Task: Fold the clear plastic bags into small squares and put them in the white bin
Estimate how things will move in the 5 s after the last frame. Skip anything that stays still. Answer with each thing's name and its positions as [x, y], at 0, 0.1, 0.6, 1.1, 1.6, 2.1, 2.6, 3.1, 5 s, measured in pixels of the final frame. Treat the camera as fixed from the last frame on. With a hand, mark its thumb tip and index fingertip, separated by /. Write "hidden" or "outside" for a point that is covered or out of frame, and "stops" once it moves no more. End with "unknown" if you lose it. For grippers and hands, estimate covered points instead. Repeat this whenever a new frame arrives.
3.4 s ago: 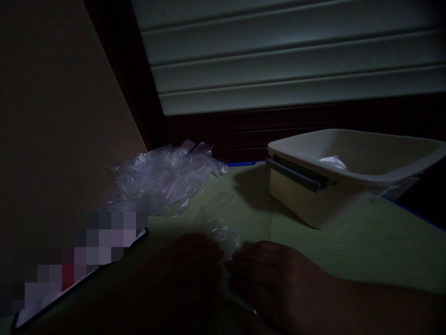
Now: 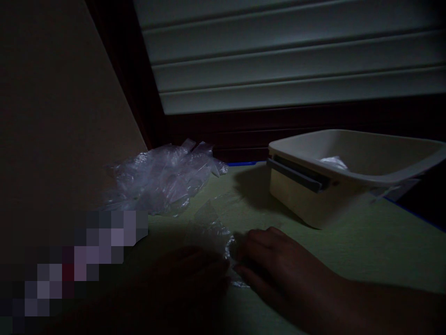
clear plastic bag: [227, 249] [227, 249] [228, 252] [226, 250] [230, 251] [233, 267] [236, 268] stops
right hand: [240, 266]/[238, 270] [240, 266]/[239, 273] [244, 288]/[238, 293] [246, 287]/[237, 291] [258, 243]/[243, 246] [262, 233]/[236, 229] [261, 230]/[236, 226] [259, 225]/[238, 219] [254, 216]/[249, 217]

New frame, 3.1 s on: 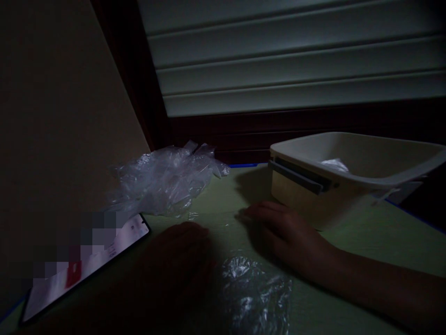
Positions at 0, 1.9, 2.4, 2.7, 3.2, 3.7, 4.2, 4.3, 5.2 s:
clear plastic bag: [238, 268] [238, 272] [242, 273] [242, 273] [243, 285] [247, 274] [258, 288] [261, 289] [258, 280]
left hand: [209, 254]/[211, 252] [194, 225]/[197, 221] [187, 236]/[200, 242] [185, 239]/[201, 245] [184, 243]/[198, 249] [186, 245]/[201, 252] [193, 242]/[207, 252] [202, 237]/[210, 231] [204, 247]/[210, 225]
right hand: [261, 226]/[240, 220] [256, 217]/[251, 219] [269, 225]/[250, 228] [261, 226]/[241, 225] [213, 253]/[204, 248] [274, 235]/[261, 235] [270, 227]/[270, 237] [273, 227]/[275, 238] [271, 230]/[274, 236]

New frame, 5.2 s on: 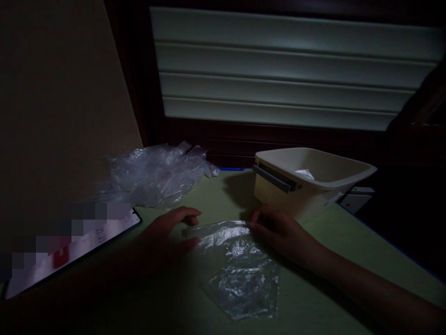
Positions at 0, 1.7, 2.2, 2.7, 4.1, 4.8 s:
clear plastic bag: [237, 264] [233, 267] [234, 268] [235, 272] [227, 266] [230, 264]
left hand: [192, 236]/[199, 218] [192, 245]/[196, 260] [196, 253]/[198, 263] unknown
right hand: [251, 224]/[253, 228] [255, 242]/[249, 253] [258, 248]/[252, 255] [262, 256]/[264, 267] [251, 265]/[240, 270] [260, 334]/[235, 253]

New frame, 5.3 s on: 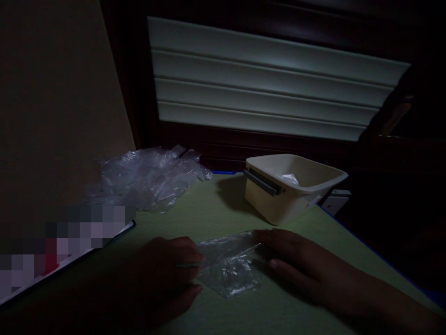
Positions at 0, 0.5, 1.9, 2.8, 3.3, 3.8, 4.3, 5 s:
right hand: [270, 267]/[252, 245] [248, 238]/[245, 231] [242, 243]/[240, 240] [240, 258]/[233, 232] [247, 251]/[246, 260] [260, 283]/[242, 278] [270, 314]/[254, 278] [201, 311]/[200, 254]

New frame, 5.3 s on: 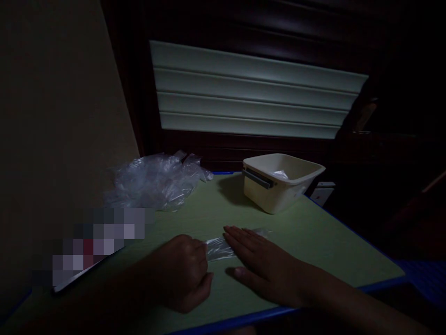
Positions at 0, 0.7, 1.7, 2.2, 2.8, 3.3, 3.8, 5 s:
clear plastic bag: [223, 247] [221, 238] [226, 244] [226, 243] [222, 241] [221, 233] stops
left hand: [210, 273]/[203, 274] [218, 270]/[202, 278] [209, 253]/[226, 252] [210, 254]/[225, 249] [217, 258]/[215, 266] [214, 241]/[212, 253] [214, 244]/[222, 242] [203, 253]/[219, 230]
right hand: [231, 275]/[225, 236] [264, 251]/[247, 236] [237, 245]/[223, 248] [238, 248]/[233, 259] [239, 256]/[234, 263] [233, 246]/[234, 244] [230, 247]/[225, 244] [232, 251]/[225, 252]

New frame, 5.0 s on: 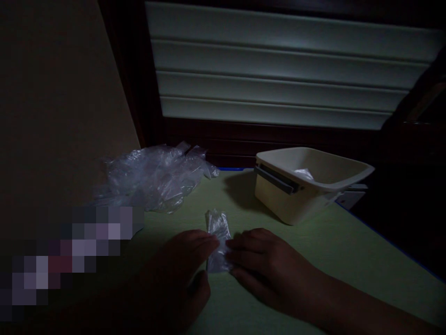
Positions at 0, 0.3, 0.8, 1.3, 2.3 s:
clear plastic bag: [220, 244] [222, 244] [221, 238] [222, 244] [219, 269]
left hand: [197, 270]/[219, 244] [198, 273]/[221, 247] [201, 269]/[221, 247] [205, 256]/[216, 252] [208, 254]/[216, 247]
right hand: [234, 274]/[226, 272] [232, 273]/[227, 269] [235, 259]/[229, 267] [233, 263]/[226, 267] [232, 265]/[226, 271]

